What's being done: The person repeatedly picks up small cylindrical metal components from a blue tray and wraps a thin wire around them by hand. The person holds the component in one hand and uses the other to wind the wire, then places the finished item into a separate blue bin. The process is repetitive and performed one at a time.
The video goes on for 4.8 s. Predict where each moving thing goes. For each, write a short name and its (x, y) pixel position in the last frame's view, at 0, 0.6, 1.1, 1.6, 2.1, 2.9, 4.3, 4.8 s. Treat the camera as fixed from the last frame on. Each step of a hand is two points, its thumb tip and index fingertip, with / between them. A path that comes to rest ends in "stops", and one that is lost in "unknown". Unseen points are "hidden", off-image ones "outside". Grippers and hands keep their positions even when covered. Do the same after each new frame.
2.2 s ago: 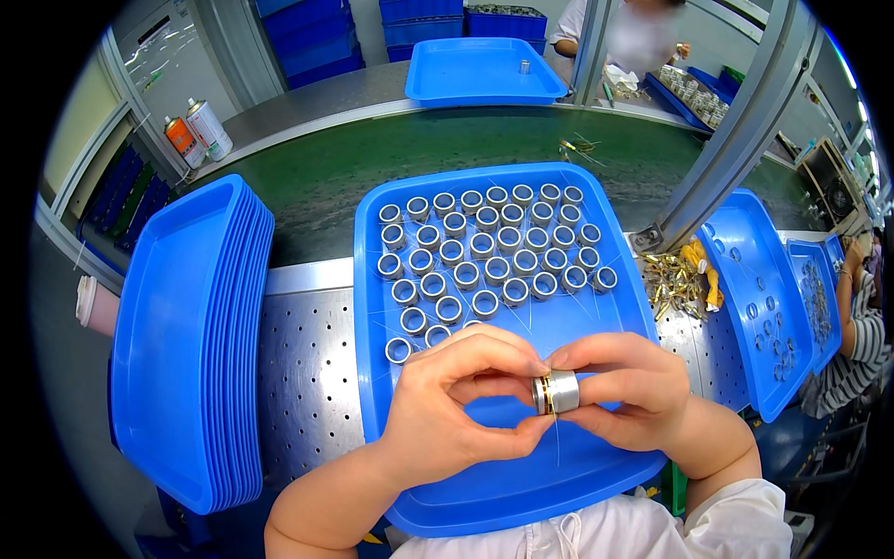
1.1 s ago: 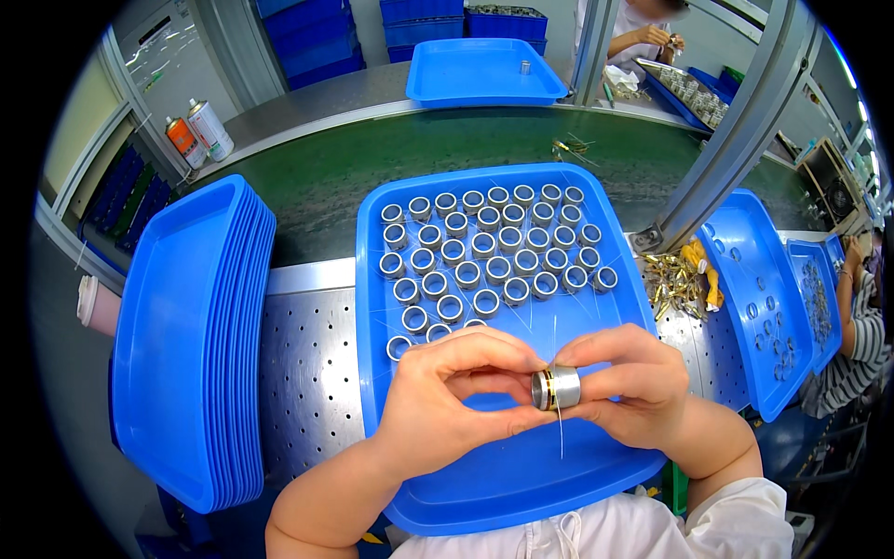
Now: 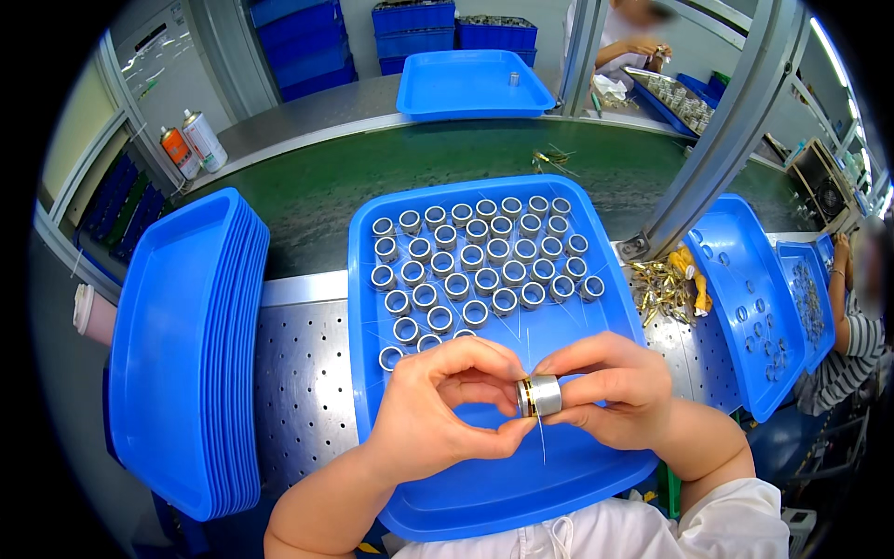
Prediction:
silver metal cylinder with gold band and thin wire: (539, 395) (529, 379) (536, 378) (525, 373) (508, 370) (499, 365) (527, 375) (545, 371)
small bunch of gold strips: (550, 159) (550, 159) (571, 162) (589, 165) (604, 168) hidden hidden hidden
left hand: (526, 428)/(519, 376) (521, 409)/(508, 339) (531, 403)/(520, 345) (523, 398)/(513, 349) (498, 395)/(494, 341) (489, 392)/(484, 332) (514, 406)/(511, 342) (515, 407)/(513, 335)
right hand: (546, 421)/(549, 401) (579, 360)/(577, 325) (523, 159)/(550, 131) (538, 170)/(536, 159) (602, 170)/(612, 168) (625, 256)/(620, 250) (587, 341)/(576, 312) (547, 395)/(550, 347)

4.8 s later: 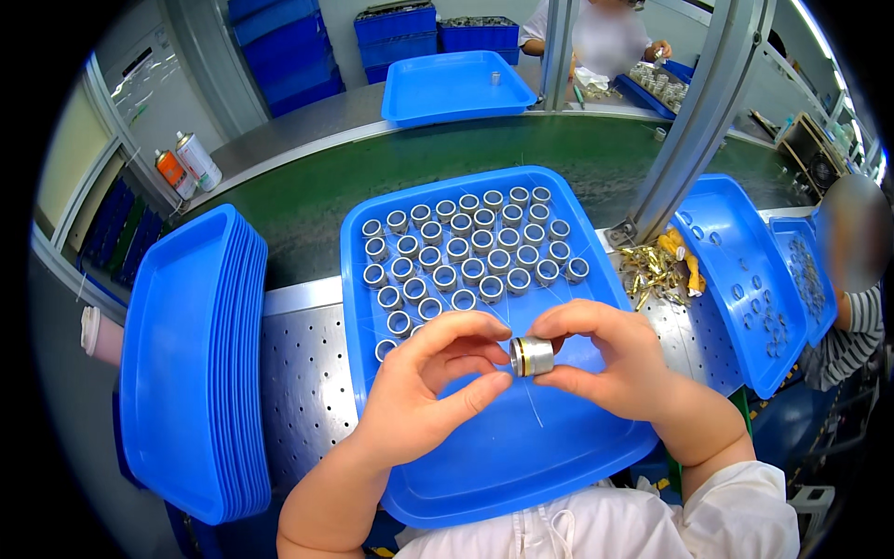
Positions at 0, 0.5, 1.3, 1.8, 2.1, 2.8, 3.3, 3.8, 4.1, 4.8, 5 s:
silver metal cylinder with gold band and thin wire: (532, 356) (533, 378) (540, 366) (537, 371) (536, 385) (537, 393) (542, 382) (541, 385) (539, 389) (531, 374) (525, 376)
left hand: (506, 393)/(499, 323) (520, 405)/(521, 358) (520, 395)/(503, 330) (522, 410)/(515, 350) (521, 415)/(519, 359) (524, 419)/(521, 371) (526, 413)/(518, 365) (514, 401)/(515, 381) (512, 401)/(511, 388) (504, 396)/(509, 375) (506, 395)/(507, 378)
right hand: (538, 380)/(535, 332) (541, 406)/(535, 354) (545, 389)/(543, 359) (542, 404)/(538, 348) (540, 409)/(534, 359) (542, 412)/(540, 370) (541, 413)/(546, 358) (533, 414)/(558, 377) (531, 413)/(554, 377) (543, 393)/(537, 365) (536, 401)/(533, 369)

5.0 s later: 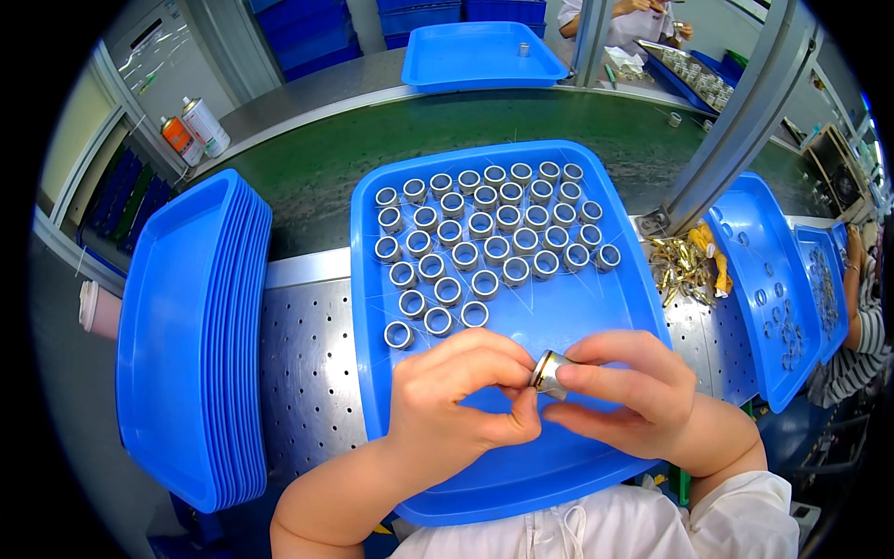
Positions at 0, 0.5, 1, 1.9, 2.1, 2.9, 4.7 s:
silver metal cylinder with gold band and thin wire: (550, 375) (554, 361) (553, 364) (559, 364) (580, 344) (550, 365) (551, 365)
left hand: (526, 393)/(530, 376) (524, 385)/(531, 360) (526, 382)/(530, 364) (529, 382)/(531, 366) (552, 372)/(548, 361) (526, 382)/(525, 366) (525, 378)/(526, 366)
right hand: (558, 402)/(563, 370) (562, 385)/(565, 354) (565, 394)/(561, 374) (569, 385)/(564, 371) (586, 365)/(598, 337) (555, 392)/(556, 370) (555, 396)/(564, 356)

